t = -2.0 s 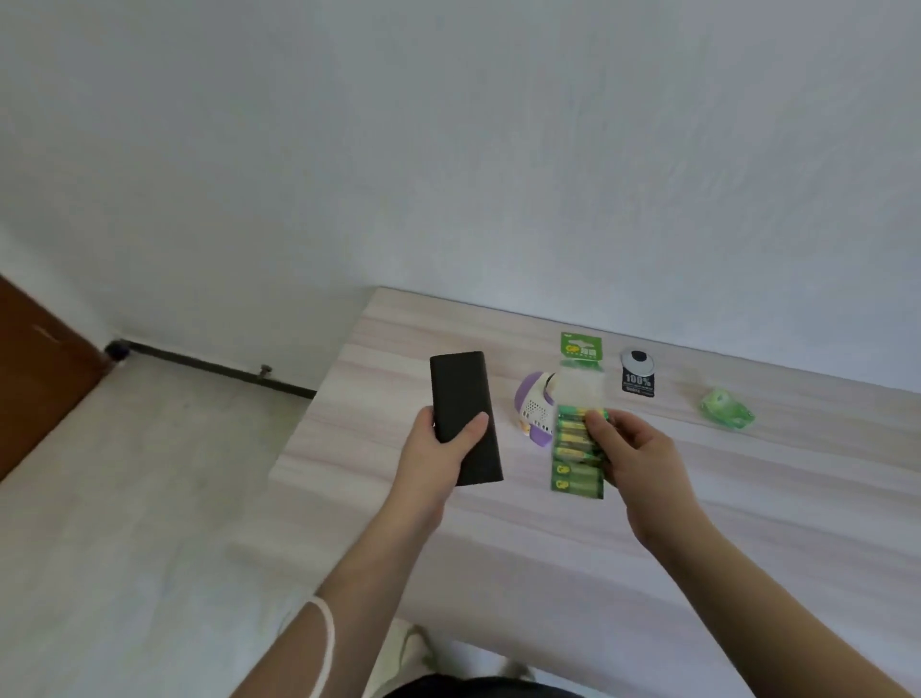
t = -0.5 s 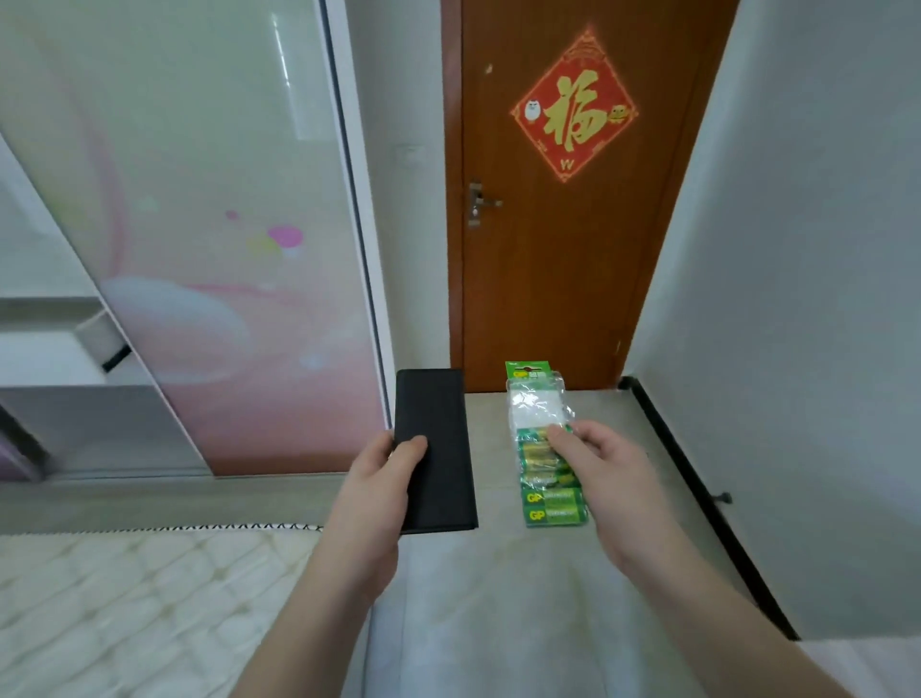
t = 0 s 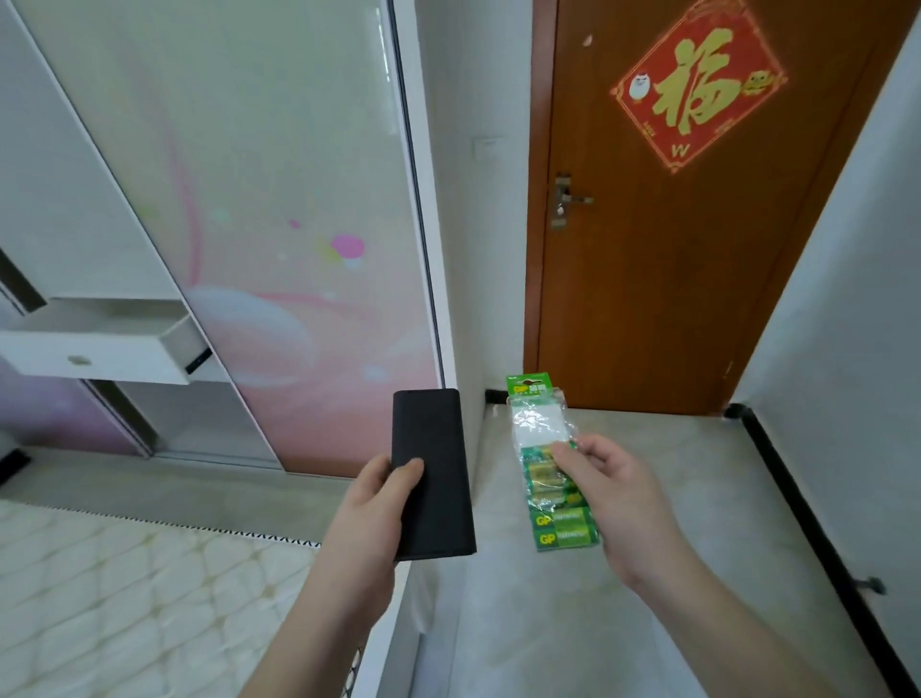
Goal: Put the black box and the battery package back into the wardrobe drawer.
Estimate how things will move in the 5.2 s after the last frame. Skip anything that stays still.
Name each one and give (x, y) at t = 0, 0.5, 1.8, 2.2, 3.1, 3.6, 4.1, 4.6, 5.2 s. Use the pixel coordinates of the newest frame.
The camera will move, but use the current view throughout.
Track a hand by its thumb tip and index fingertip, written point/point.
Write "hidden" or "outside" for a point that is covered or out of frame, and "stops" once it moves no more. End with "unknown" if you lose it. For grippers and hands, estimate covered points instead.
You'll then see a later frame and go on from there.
black rectangular box: (433, 474) (439, 360) (310, 271) (284, 275) (111, 285) (31, 281) outside outside (48, 273)
green battery package: (550, 462) (522, 359) (345, 266) (310, 264) (149, 279) (68, 272) (22, 263) (43, 261) (98, 273)
left hand: (421, 461)/(437, 458) (429, 355)/(439, 359) (303, 274)/(309, 270) (276, 278)/(281, 276) (101, 287)/(109, 288) (21, 283)/(29, 282) outside outside (46, 271)/(55, 274)
right hand: (550, 445)/(546, 456) (522, 347)/(517, 351) (343, 257)/(348, 258) (306, 253)/(313, 258) (144, 270)/(148, 271) (60, 261)/(68, 267) (19, 254)/(23, 259) (39, 254)/(42, 258) (99, 270)/(98, 272)

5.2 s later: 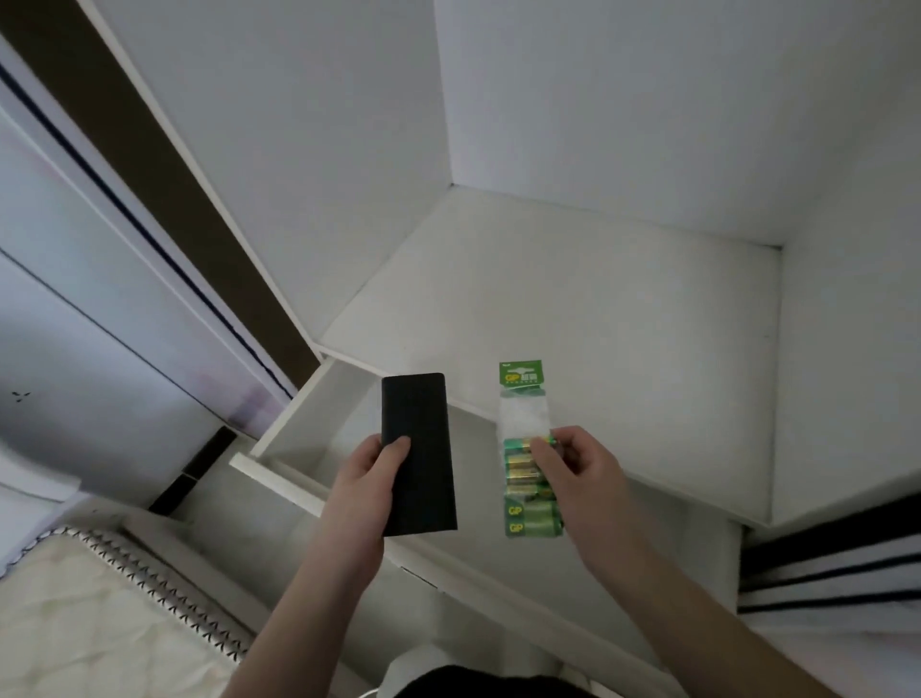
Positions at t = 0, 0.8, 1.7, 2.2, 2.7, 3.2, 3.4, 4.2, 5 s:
black rectangular box: (417, 453) (337, 397) (446, 433) (443, 440) (437, 447) (381, 417) stops
green battery package: (528, 449) (381, 422) (516, 464) (512, 463) (504, 468) (447, 442) stops
white wardrobe drawer: (486, 518) (486, 518) (486, 518) (486, 518) (486, 518) (486, 518) (459, 507) (457, 469) (492, 454)
left hand: (405, 436)/(420, 436) (407, 450)/(418, 453) (465, 464)/(457, 463) (455, 464)/(442, 459) (446, 462)/(437, 454) (437, 504)/(452, 478) (414, 564)/(440, 534) (416, 504)/(407, 503) (408, 490)/(424, 451)
right hand: (532, 442)/(534, 453) (470, 492)/(471, 505) (550, 503)/(561, 508) (539, 505)/(555, 514) (546, 500)/(563, 512) (519, 538)/(523, 535) (477, 558)/(488, 563) (481, 520)/(483, 534) (518, 502)/(531, 483)

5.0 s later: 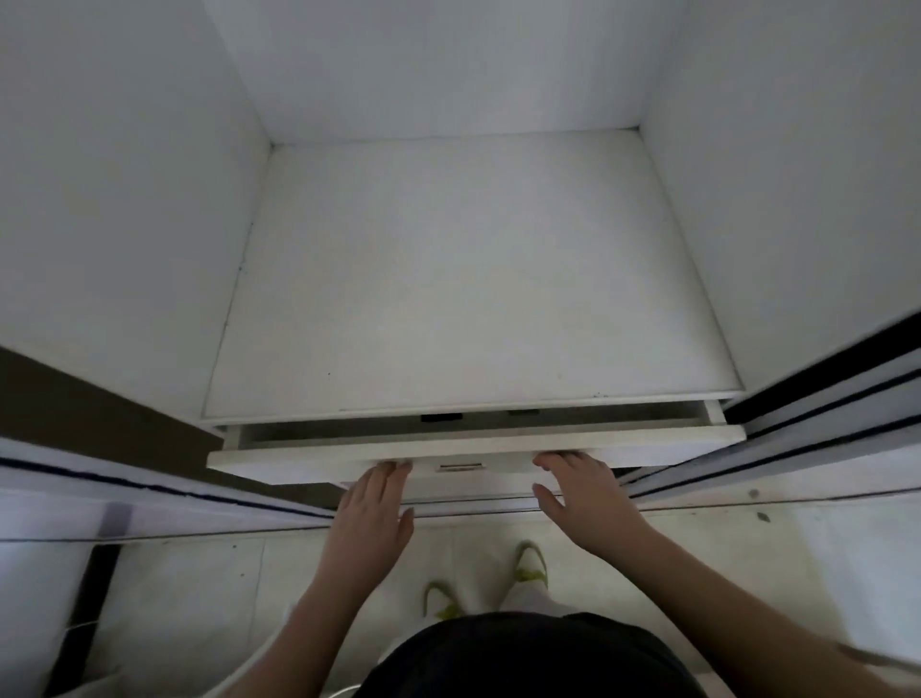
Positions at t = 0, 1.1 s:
left hand: (407, 522)/(404, 473) (443, 446)/(424, 426)
right hand: (533, 479)/(531, 452) (528, 441)/(526, 417)

